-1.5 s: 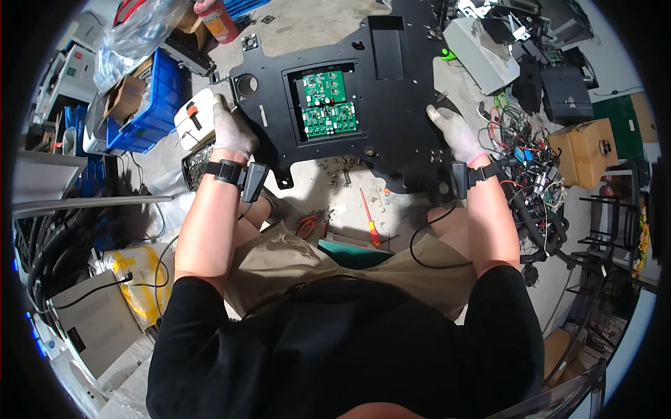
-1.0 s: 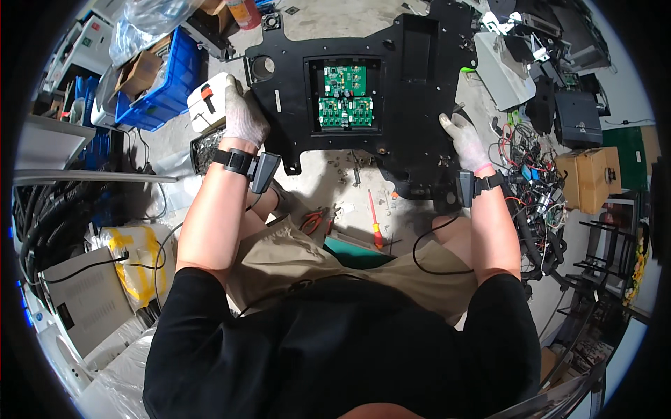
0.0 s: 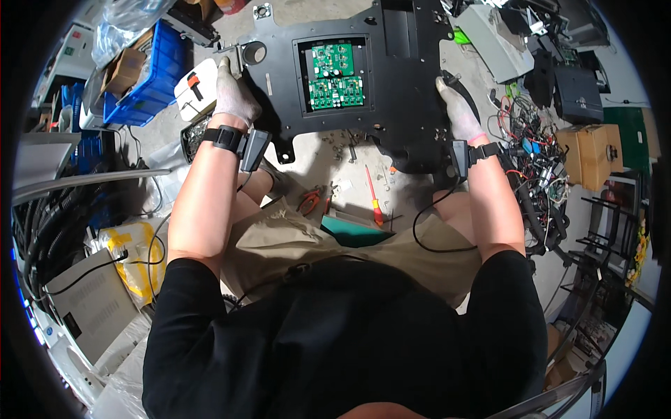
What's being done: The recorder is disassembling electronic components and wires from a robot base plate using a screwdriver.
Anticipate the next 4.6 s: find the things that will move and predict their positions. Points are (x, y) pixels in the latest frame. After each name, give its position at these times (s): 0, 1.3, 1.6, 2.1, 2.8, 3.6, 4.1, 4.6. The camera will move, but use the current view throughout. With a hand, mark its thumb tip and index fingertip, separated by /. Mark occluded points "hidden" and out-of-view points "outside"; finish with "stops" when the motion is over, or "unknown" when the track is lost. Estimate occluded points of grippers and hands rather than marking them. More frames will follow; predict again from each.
black robot base plate with green circuit boards: (359, 75) (414, 122) (408, 127) (407, 121) (407, 128) (409, 120) stops
long thin hex key: (392, 220) (392, 220) (392, 220) (392, 220) hidden hidden (423, 120) (406, 116)
left hand: (228, 57)/(260, 55) (337, 99)/(340, 119) (336, 101)/(336, 119) (342, 95)/(347, 105) (335, 129)/(343, 141) (345, 101)/(342, 107) (424, 133)/(424, 135) (405, 122)/(413, 128)
right hand: (437, 82)/(427, 83) (464, 126)/(462, 140) (447, 131)/(453, 144) (423, 149)/(424, 149) (387, 254)/(392, 256) (402, 193)/(404, 195) (442, 123)/(444, 126) (414, 118)/(419, 114)

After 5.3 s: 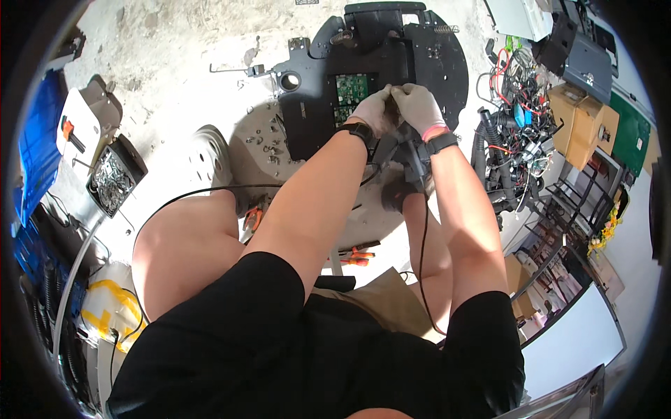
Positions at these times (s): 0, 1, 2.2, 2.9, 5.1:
long thin hex key: (393, 89) hidden (357, 186) hidden hidden
left hand: (388, 86)/(399, 90) (343, 99)/(345, 93) (283, 75)/(295, 79) (243, 69)/(254, 67) unknown
right hand: (396, 87)/(398, 91) (391, 73)/(395, 77) (367, 190)/(369, 192) (328, 168)/(334, 163) (311, 179)/(309, 172)

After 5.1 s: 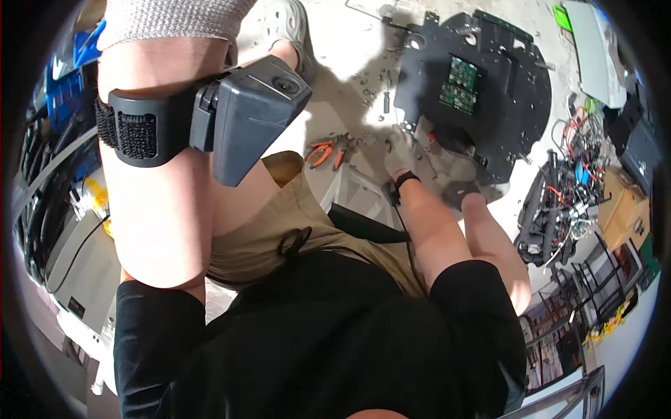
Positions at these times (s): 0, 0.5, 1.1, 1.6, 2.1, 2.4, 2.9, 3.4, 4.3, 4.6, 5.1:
small hex key: hidden (392, 146) (386, 146) (397, 138) (517, 139) (502, 109) (480, 106) (479, 105) (477, 102) (477, 102) hidden
right hand: (388, 144)/(389, 137) (400, 154)/(400, 148) (390, 154)/(391, 152) (395, 148)/(398, 143) (527, 144)/(528, 142) (506, 114)/(506, 117) (484, 107)/(482, 117) (480, 105)/(478, 114) (478, 98)/(484, 111) (483, 97)/(485, 114) (488, 97)/(489, 105)

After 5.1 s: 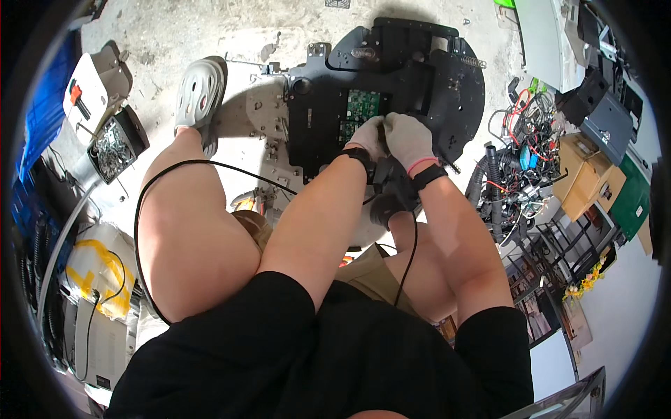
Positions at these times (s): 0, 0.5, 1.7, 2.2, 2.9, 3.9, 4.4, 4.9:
left hand: (393, 123)/(396, 121) (367, 113)/(375, 118) (375, 115)/(382, 122) (374, 118)/(384, 119) (369, 134)/(373, 126) (343, 118)/(352, 116) (351, 108)/(361, 114) (348, 108)/(361, 115)
right hand: (390, 119)/(394, 124) (366, 121)/(382, 122) (393, 124)/(396, 127) (386, 126)/(392, 126) (380, 127)/(380, 129) (361, 123)/(362, 121) (379, 130)/(379, 129) (362, 118)/(363, 123)

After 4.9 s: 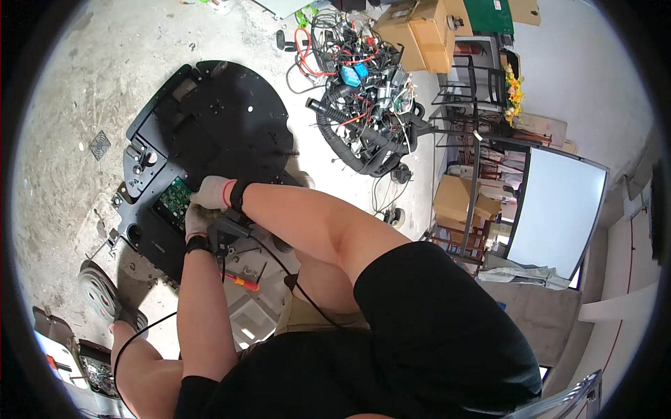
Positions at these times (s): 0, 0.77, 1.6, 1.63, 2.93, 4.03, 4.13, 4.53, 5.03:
small hex key: hidden hidden (221, 185) (222, 184) (223, 188) (202, 207) (202, 207) (204, 206) hidden
left hand: (196, 193)/(209, 187) (219, 185)/(223, 175) (214, 187)/(220, 183) (215, 187)/(220, 183) (218, 189)/(223, 182) (199, 207)/(205, 193) (199, 207)/(205, 194) (201, 208)/(206, 196) (200, 202)/(205, 193)
right hand: (200, 196)/(207, 197) (214, 183)/(224, 180) (221, 183)/(225, 178) (222, 183)/(226, 178) (220, 190)/(225, 185) (197, 211)/(202, 206) (198, 211)/(203, 206) (199, 211)/(204, 205) (196, 205)/(205, 200)

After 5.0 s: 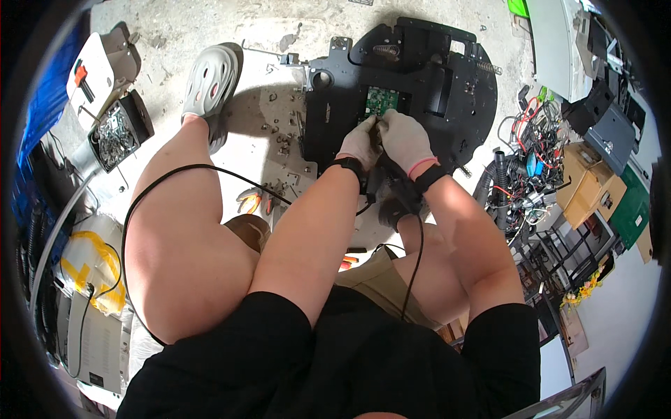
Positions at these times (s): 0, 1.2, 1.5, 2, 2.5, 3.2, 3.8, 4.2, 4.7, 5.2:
right hand: (382, 121)/(388, 125) (377, 133)/(381, 130) (372, 119)/(383, 127) (370, 121)/(377, 124) (381, 122)/(392, 121) (381, 122)/(387, 118) (384, 125)/(393, 121) (389, 123)/(391, 122) (377, 122)/(388, 115) (384, 121)/(393, 120)

